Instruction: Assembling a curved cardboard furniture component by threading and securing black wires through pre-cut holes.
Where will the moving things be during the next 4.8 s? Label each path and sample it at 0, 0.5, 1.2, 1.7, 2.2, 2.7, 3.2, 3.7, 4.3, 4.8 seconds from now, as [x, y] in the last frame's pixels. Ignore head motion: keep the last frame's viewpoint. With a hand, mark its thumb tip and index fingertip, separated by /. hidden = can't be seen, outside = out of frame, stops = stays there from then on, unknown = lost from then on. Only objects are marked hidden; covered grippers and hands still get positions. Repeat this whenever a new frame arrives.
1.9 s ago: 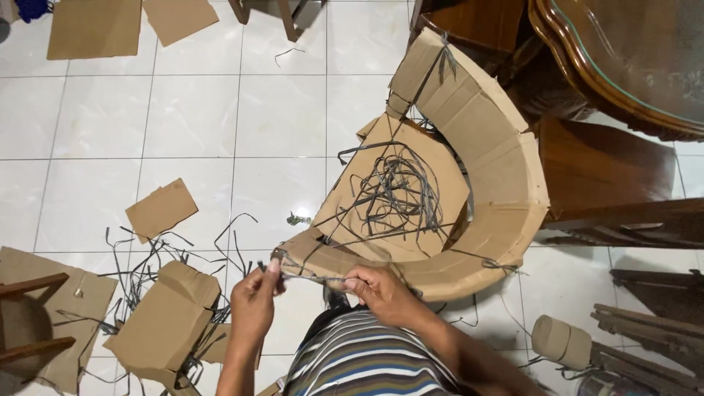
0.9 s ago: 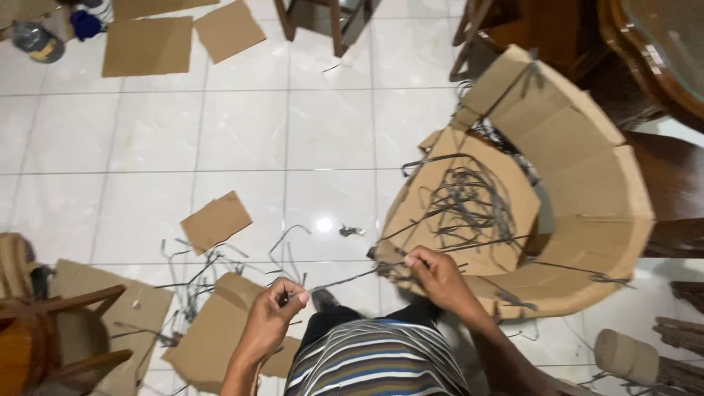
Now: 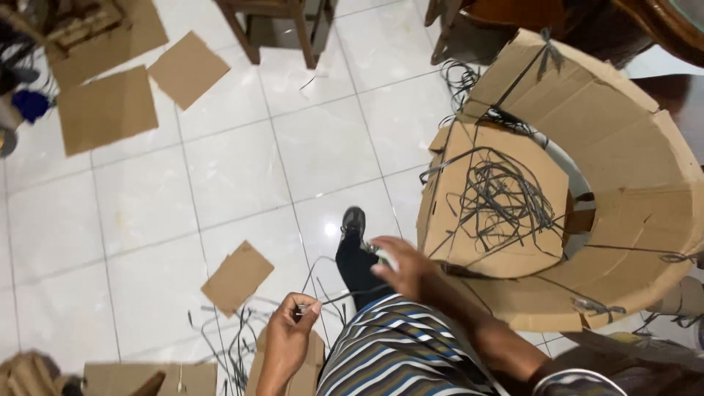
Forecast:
short black plastic tie cord: [354, 294] [316, 132] [386, 34] [431, 119] [455, 366] outside [595, 393] outside outside outside
left hand: [317, 307]/[318, 311] [297, 124]/[296, 152] outside/[352, 12] [437, 72]/[427, 76] [471, 279]/[472, 271] [489, 329]/[502, 310] [487, 320]/[502, 299] [533, 317]/[507, 301] [512, 304]/[485, 289] [499, 294]/[475, 275]
right hand: [378, 269]/[372, 245] [338, 134]/[335, 140] [410, 65]/[409, 68] [414, 170]/[407, 171] [411, 391]/[406, 382] outside outside outside outside outside

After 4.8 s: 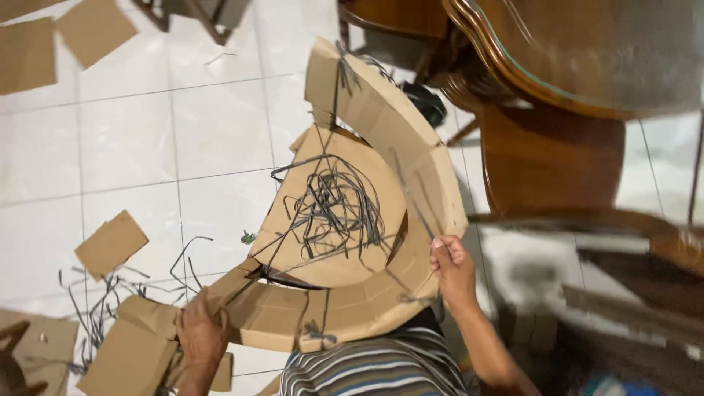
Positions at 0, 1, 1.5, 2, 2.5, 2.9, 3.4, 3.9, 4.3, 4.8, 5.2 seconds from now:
short black plastic tie cord: [420, 215] [493, 230] [446, 234] [410, 237] [402, 232] [405, 224] [403, 223] [440, 209] [456, 234] [461, 227] [465, 231]
left hand: [227, 308]/[207, 287] [436, 274]/[419, 261] [414, 251]/[404, 250] [403, 228]/[398, 234] [385, 223]/[390, 220] [402, 231]/[407, 231] [375, 216]/[382, 217] [442, 225]/[446, 232] [463, 237]/[464, 240] [464, 230]/[460, 243] [464, 229]/[457, 241]
right hand: [437, 244]/[432, 244] [500, 241]/[500, 240] [462, 244]/[462, 242] [459, 249]/[459, 251] [458, 250]/[456, 255] [473, 245]/[470, 253] [475, 261]/[471, 264] [485, 242]/[489, 248] [463, 231]/[467, 235] [472, 225]/[477, 230] [477, 237]/[472, 230]

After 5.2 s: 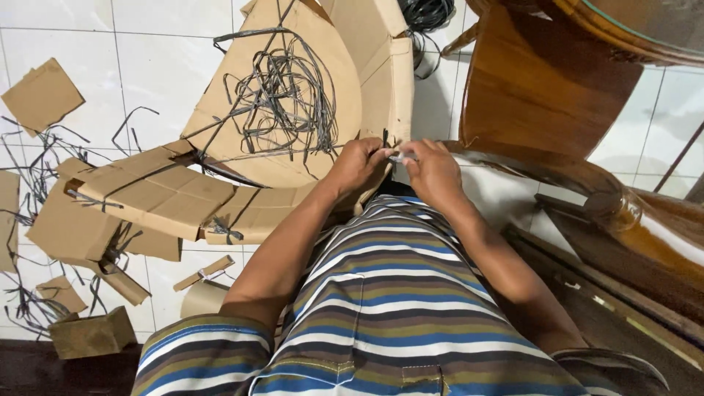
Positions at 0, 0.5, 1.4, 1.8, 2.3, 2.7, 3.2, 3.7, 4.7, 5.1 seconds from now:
left hand: [389, 152]/[380, 164] [386, 141]/[381, 156] [384, 163]/[379, 163] [370, 157]/[364, 166] [369, 144]/[375, 150] [391, 160]/[390, 160] [391, 147]/[388, 148] [388, 148]/[382, 138] [366, 144]/[365, 152] [368, 145]/[366, 152]
right hand: [403, 164]/[401, 155] [388, 166]/[389, 150] [388, 155]/[386, 157] [413, 163]/[412, 170] [423, 168]/[420, 177] [395, 149]/[393, 154] [400, 140]/[400, 147] [398, 157]/[392, 138] [394, 133]/[393, 147] [413, 167]/[411, 177]

